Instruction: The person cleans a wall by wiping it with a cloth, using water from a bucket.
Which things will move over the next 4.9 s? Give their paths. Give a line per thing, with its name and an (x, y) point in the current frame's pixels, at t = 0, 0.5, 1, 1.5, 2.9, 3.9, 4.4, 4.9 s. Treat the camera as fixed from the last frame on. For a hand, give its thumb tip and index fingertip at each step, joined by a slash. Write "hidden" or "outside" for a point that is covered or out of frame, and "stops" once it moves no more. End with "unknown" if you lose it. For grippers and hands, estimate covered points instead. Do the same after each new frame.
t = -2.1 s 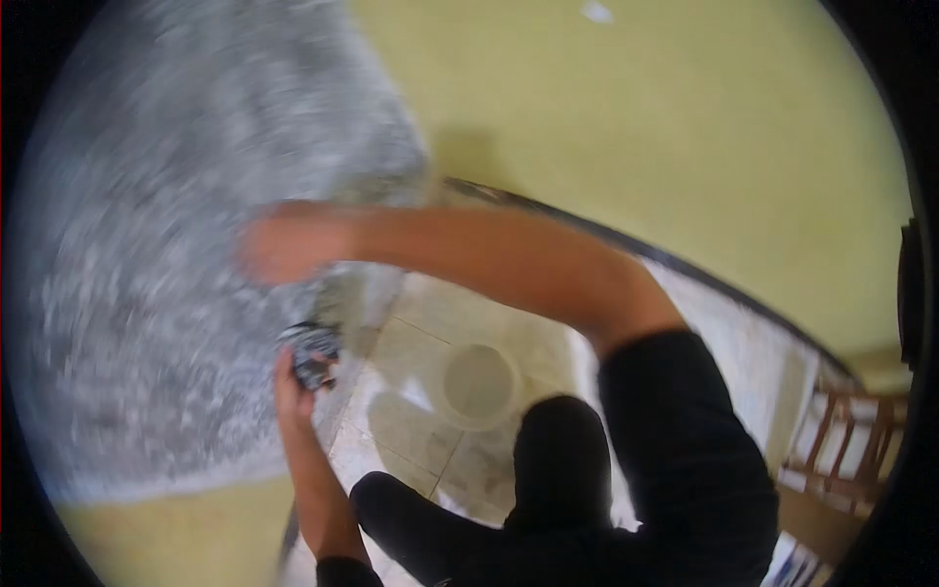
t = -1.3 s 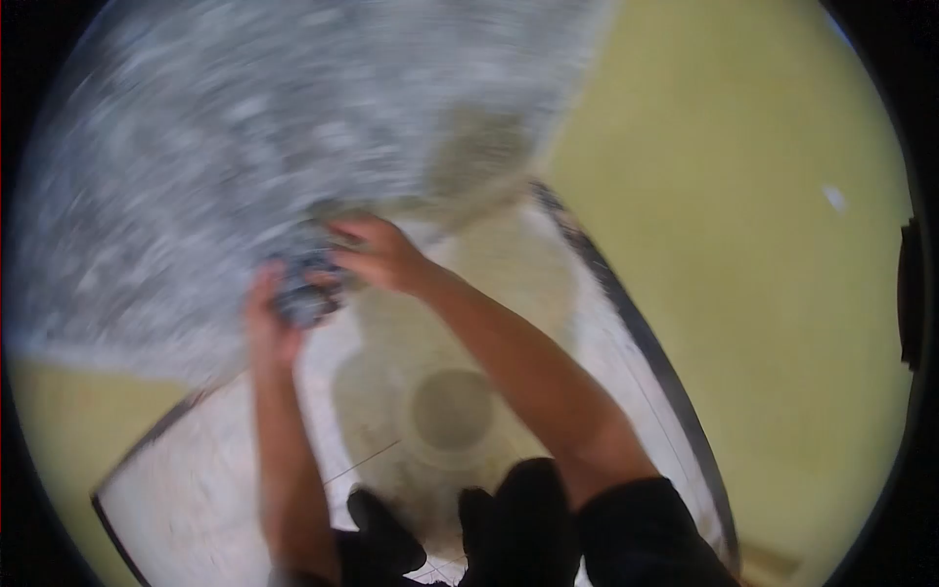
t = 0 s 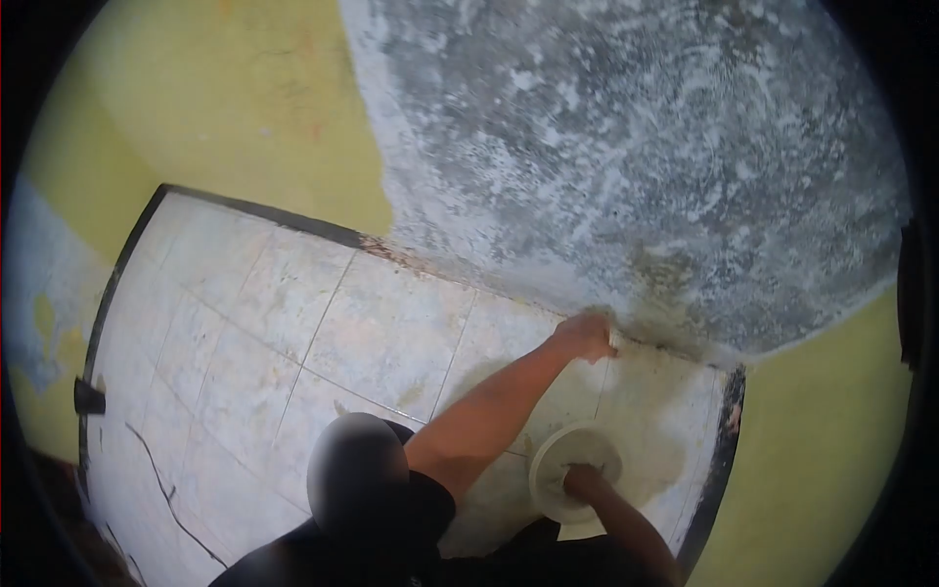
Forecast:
dark grey cloth with orange trim: (575, 478) (563, 481) (577, 473) (590, 471) (629, 464) (628, 459) (630, 467) (612, 468)
left hand: (617, 358)/(596, 354) (579, 424)/(577, 405) (575, 454)/(579, 424) (606, 427)/(600, 412) (625, 478)/(649, 454) (615, 481)/(631, 459) (613, 469)/(640, 452) (601, 466)/(618, 454)
right hand: (559, 487)/(567, 476) (569, 494)/(571, 461) (570, 484)/(578, 466) (587, 474)/(605, 460) (617, 468)/(655, 445) (628, 472)/(642, 455) (650, 464)/(646, 443) (593, 473)/(599, 465)

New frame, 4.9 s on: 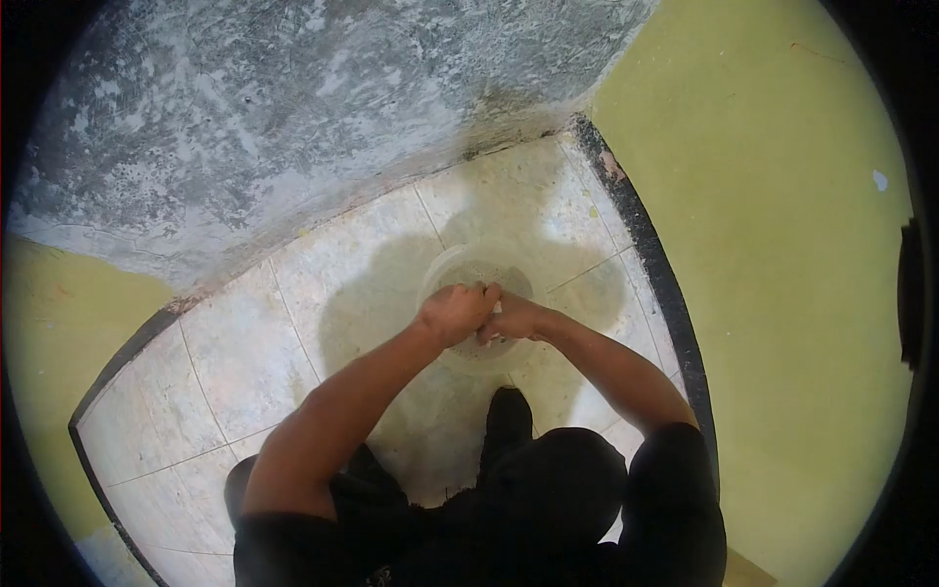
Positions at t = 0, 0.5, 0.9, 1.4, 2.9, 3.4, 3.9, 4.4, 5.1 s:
dark grey cloth with orange trim: (491, 316) (488, 314) (480, 308) (485, 268) (183, 296) (152, 345) (151, 287) (135, 170) (54, 291)
left hand: (477, 323)/(484, 298) (482, 332)/(474, 316) (475, 341)/(473, 332) (511, 259)/(512, 236) (171, 291)/(157, 247) (80, 301)/(72, 277) (127, 274)/(123, 255) (135, 224)/(137, 147) unknown
right hand: (474, 337)/(480, 320) (493, 323)/(499, 310) (491, 314)/(486, 301) (489, 287)/(493, 270) (670, 358)/(698, 342) (132, 325)/(145, 289) (97, 228)/(140, 216) unknown

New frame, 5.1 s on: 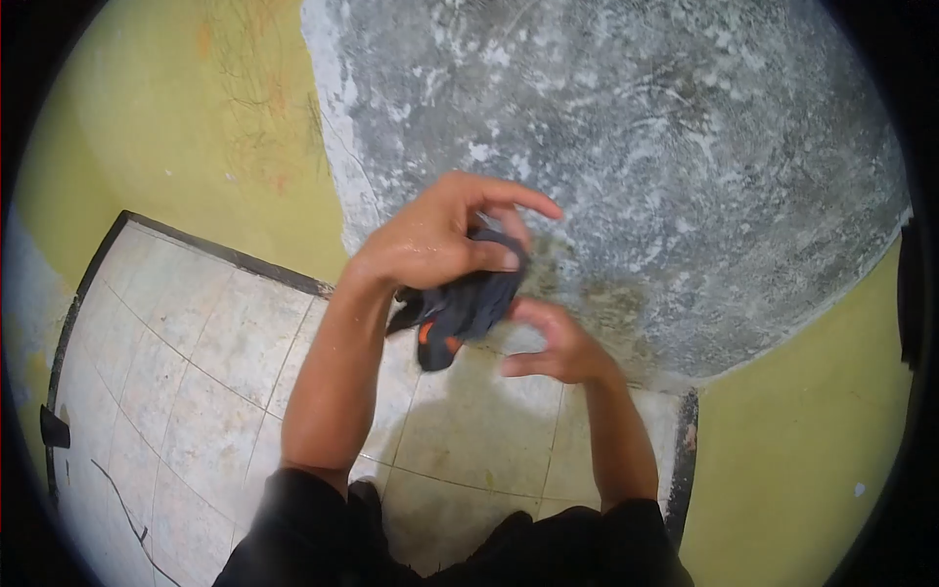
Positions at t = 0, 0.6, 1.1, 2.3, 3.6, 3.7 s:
dark grey cloth with orange trim: (467, 299) (663, 179) (417, 200) (530, 250) (668, 295) (695, 347)
left hand: (510, 273)/(556, 219) (526, 343)/(536, 331) (487, 409)/(492, 405) (475, 422)/(478, 420) outside outside
right hand: (501, 343)/(496, 310) (607, 189)/(607, 164) (392, 216)/(406, 192) (506, 247)/(507, 241) (644, 268)/(643, 264) (712, 326)/(706, 323)

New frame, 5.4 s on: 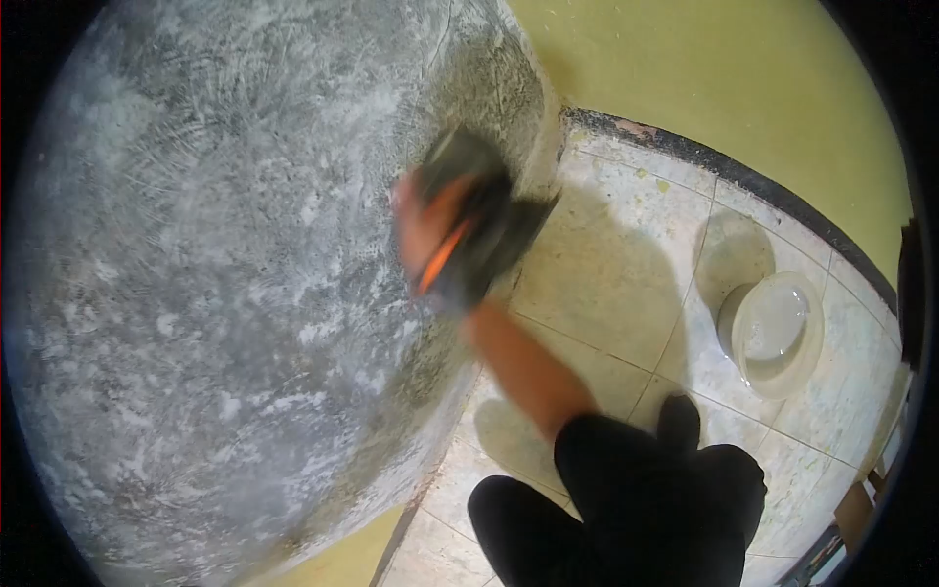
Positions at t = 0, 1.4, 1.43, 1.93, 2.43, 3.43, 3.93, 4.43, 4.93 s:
dark grey cloth with orange trim: hidden hidden hidden (186, 509) (200, 545) (378, 229) hidden (506, 116) (486, 226)

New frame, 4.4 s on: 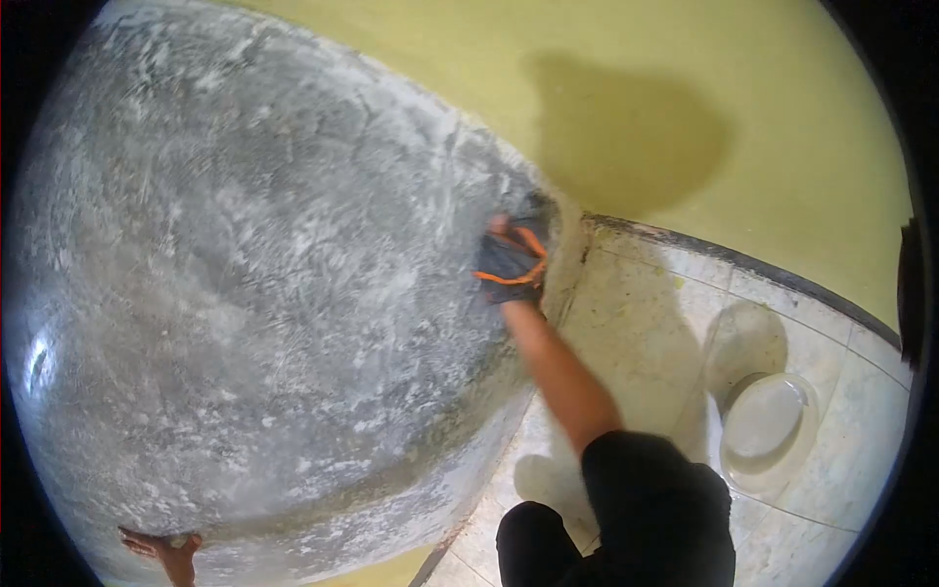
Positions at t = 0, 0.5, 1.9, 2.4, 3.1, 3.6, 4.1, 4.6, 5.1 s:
dark grey cloth with orange trim: (515, 255) (504, 340) (466, 477) (466, 523) (397, 551) (410, 534) outside outside outside
left hand: (195, 532)/(124, 527) (201, 524)/(130, 517) (185, 518)/(131, 531) (256, 553)/(218, 556) (394, 563)/(399, 550) (403, 562)/(404, 549) outside outside outside
right hand: (480, 226)/(463, 235) (507, 307)/(483, 316) (461, 446)/(462, 448) (446, 528)/(453, 521) outside/(414, 586) (413, 562)/(410, 546) outside outside outside/(455, 585)

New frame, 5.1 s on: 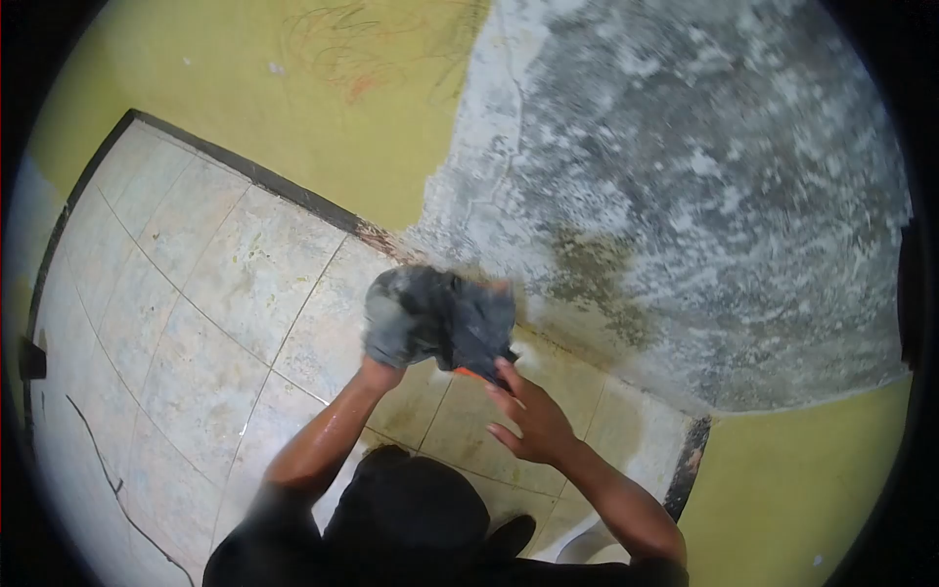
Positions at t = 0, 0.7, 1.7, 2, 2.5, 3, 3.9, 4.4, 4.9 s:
dark grey cloth with orange trim: (437, 320) (442, 249) (482, 60) (470, 273) (580, 247) (588, 329) (682, 478) outside (627, 582)
left hand: (400, 319)/(432, 290) (454, 237)/(441, 230) (624, 129)/(618, 76) (492, 291)/(495, 270) (592, 277)/(597, 260) (595, 332)/(613, 332) (672, 469)/(698, 457) (574, 409)/(579, 402) (522, 356)/(526, 338)
right hand: (496, 427)/(494, 383) (634, 483)/(649, 457) (618, 465)/(628, 442) (644, 501)/(660, 470) (659, 492)/(677, 453) (654, 531)/(679, 489) (663, 501)/(700, 459) outside (611, 574)/(621, 572)

